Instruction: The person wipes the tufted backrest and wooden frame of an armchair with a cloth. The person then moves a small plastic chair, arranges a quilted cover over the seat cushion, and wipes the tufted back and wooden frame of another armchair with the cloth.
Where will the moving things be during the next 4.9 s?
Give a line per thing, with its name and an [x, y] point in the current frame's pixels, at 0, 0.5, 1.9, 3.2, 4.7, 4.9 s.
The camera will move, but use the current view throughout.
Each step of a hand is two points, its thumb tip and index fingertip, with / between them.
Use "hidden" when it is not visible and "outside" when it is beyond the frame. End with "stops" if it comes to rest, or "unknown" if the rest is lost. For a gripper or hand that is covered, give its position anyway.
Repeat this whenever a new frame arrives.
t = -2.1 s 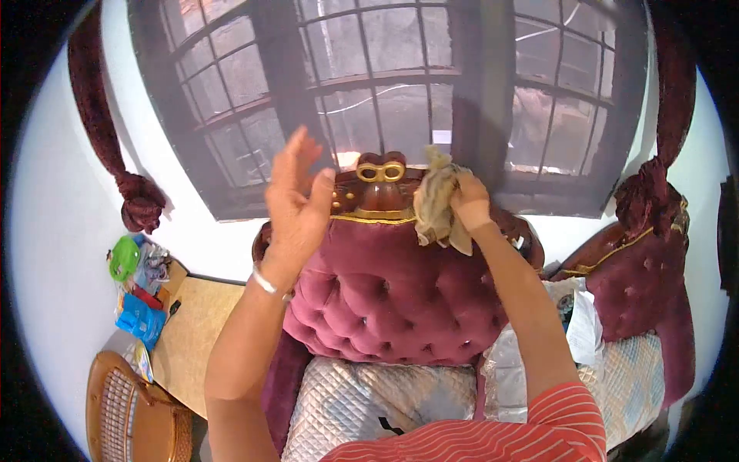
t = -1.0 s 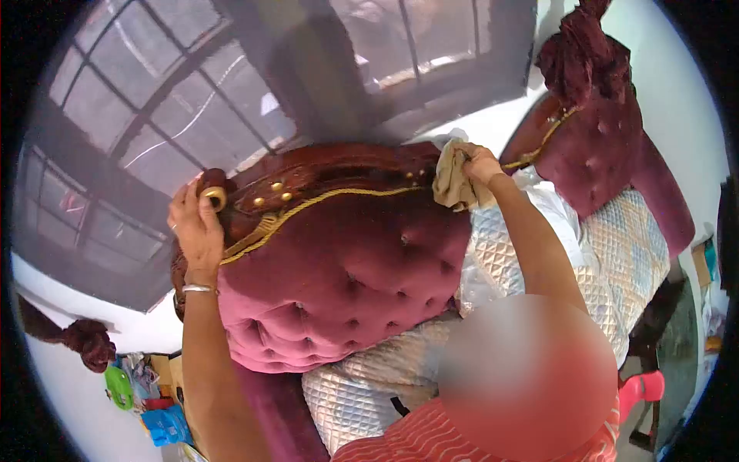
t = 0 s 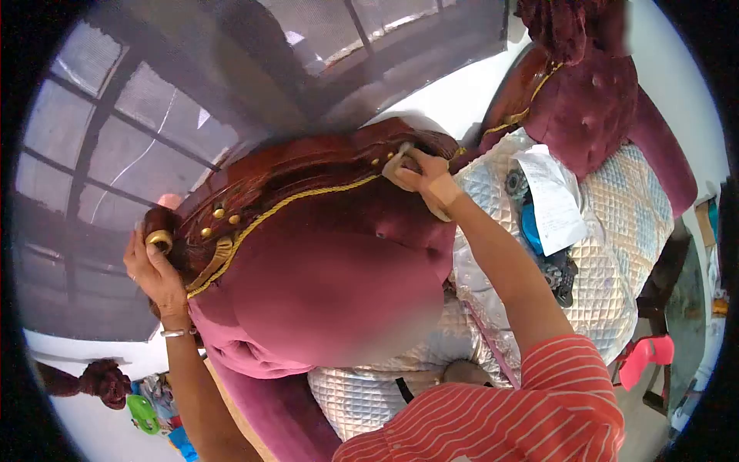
beige patterned cleaning cloth: [406, 170] [414, 170] [282, 211] [394, 287] [327, 225] [352, 226]
right hand: [399, 174]/[405, 152] [410, 160]/[418, 161] [274, 239]/[275, 194] [379, 240]/[381, 252] [310, 213]/[316, 183] [329, 199]/[344, 175]

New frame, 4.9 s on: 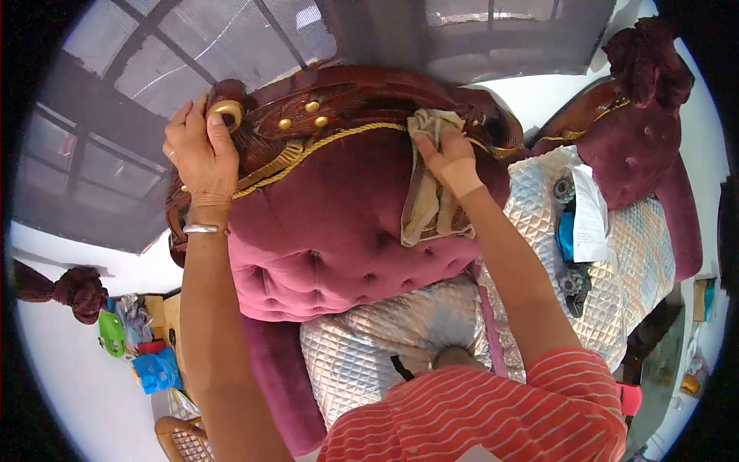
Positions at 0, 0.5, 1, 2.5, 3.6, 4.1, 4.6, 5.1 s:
beige patterned cleaning cloth: [428, 173] [437, 159] [441, 186] [237, 211] [179, 196] [181, 203] [178, 234] [190, 256]
left hand: [216, 115]/[203, 95] [216, 114]/[201, 95] [218, 117]/[203, 99] [260, 204]/[237, 187] [195, 201]/[180, 169] [176, 178]/[163, 147] [160, 225]/[160, 209] [169, 256]/[170, 253]
right hand: [417, 140]/[433, 124] [353, 157]/[356, 115] [443, 150]/[432, 130] [241, 71]/[265, 73] [249, 69]/[267, 69] [259, 71]/[271, 64] [267, 59]/[281, 56] [287, 47]/[298, 45]

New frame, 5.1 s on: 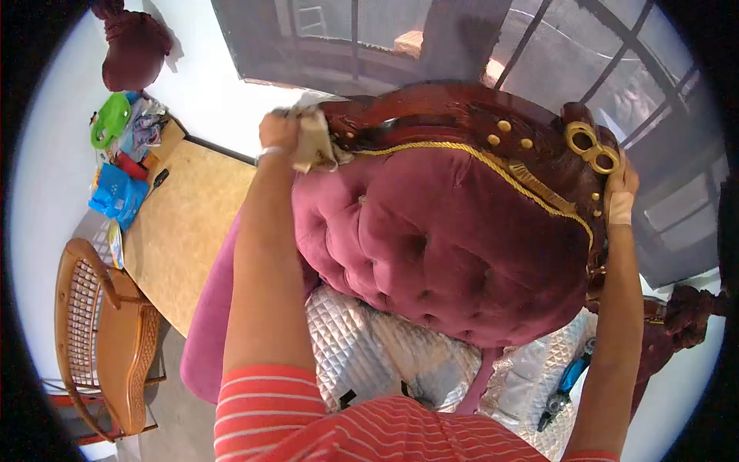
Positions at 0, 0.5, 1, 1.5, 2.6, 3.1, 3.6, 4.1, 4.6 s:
beige patterned cleaning cloth: [314, 141] [327, 165] [392, 146] [419, 179] [393, 183] [389, 186] [338, 147] [340, 142] [364, 144]
left hand: [294, 117]/[293, 115] [313, 155]/[318, 136] [389, 134]/[387, 88] [455, 168]/[454, 124] [397, 152]/[377, 131] [369, 148]/[370, 134] [342, 141]/[339, 117] [354, 143]/[352, 125] [381, 135]/[387, 117]

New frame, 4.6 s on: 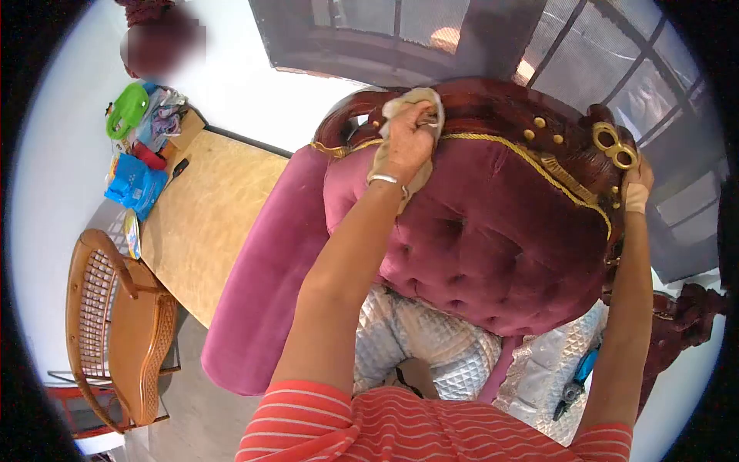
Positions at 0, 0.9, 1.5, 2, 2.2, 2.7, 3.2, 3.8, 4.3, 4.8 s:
beige patterned cleaning cloth: [410, 133] [339, 99] [325, 154] [325, 154] [340, 161] [340, 178] [289, 184] [322, 169] [314, 175] [315, 182]
left hand: [426, 126]/[432, 109] [391, 101]/[390, 76] [312, 140]/[314, 134] [333, 155]/[337, 150] [340, 161]/[339, 161] [320, 173]/[327, 174] [264, 129]/[272, 131] [360, 146]/[353, 135] [359, 147]/[351, 131] [368, 127]/[361, 118]
right hand: [634, 150]/[632, 148] [474, 166]/[469, 141] stops

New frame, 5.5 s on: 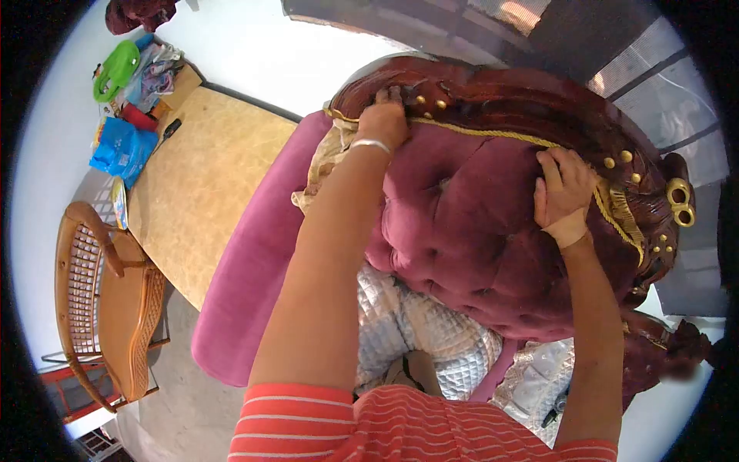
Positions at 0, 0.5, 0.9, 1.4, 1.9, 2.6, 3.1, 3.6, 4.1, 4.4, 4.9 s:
beige patterned cleaning cloth: [328, 158] [326, 156] [323, 159] [360, 187] [343, 202] [346, 199] [328, 165] [329, 153] [329, 154] [325, 151] [321, 156]
left hand: [401, 123]/[394, 88] [381, 125]/[386, 100] [383, 115]/[376, 113] [372, 131]/[373, 118] [339, 163]/[342, 147] [362, 137]/[355, 137] [389, 120]/[389, 97] [405, 110]/[408, 89] [393, 127]/[393, 93] [379, 132]/[384, 96] [377, 131]/[378, 112]

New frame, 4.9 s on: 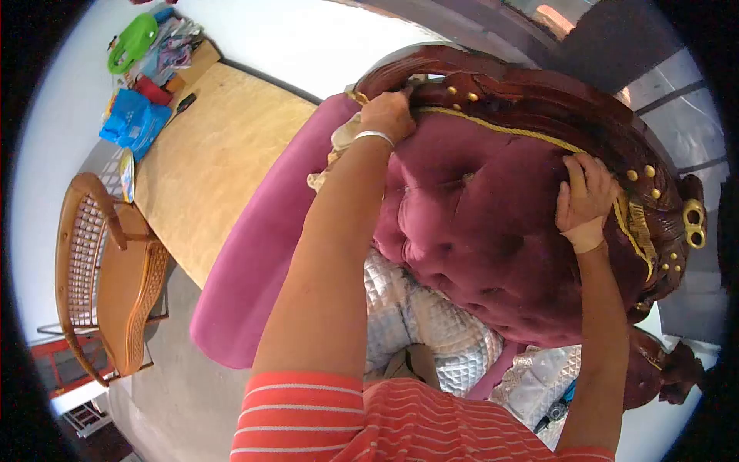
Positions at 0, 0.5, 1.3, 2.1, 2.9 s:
beige patterned cleaning cloth: [343, 139] [340, 172] [323, 145] [197, 348] [204, 351]
left hand: [403, 118]/[405, 99] [335, 156]/[328, 130] [317, 162]/[309, 132] [208, 357]/[201, 358] [213, 366]/[203, 359]
right hand: [565, 182]/[569, 156] [565, 182]/[570, 155] [564, 183]/[568, 156] [567, 175]/[570, 149] [455, 419]/[459, 403]

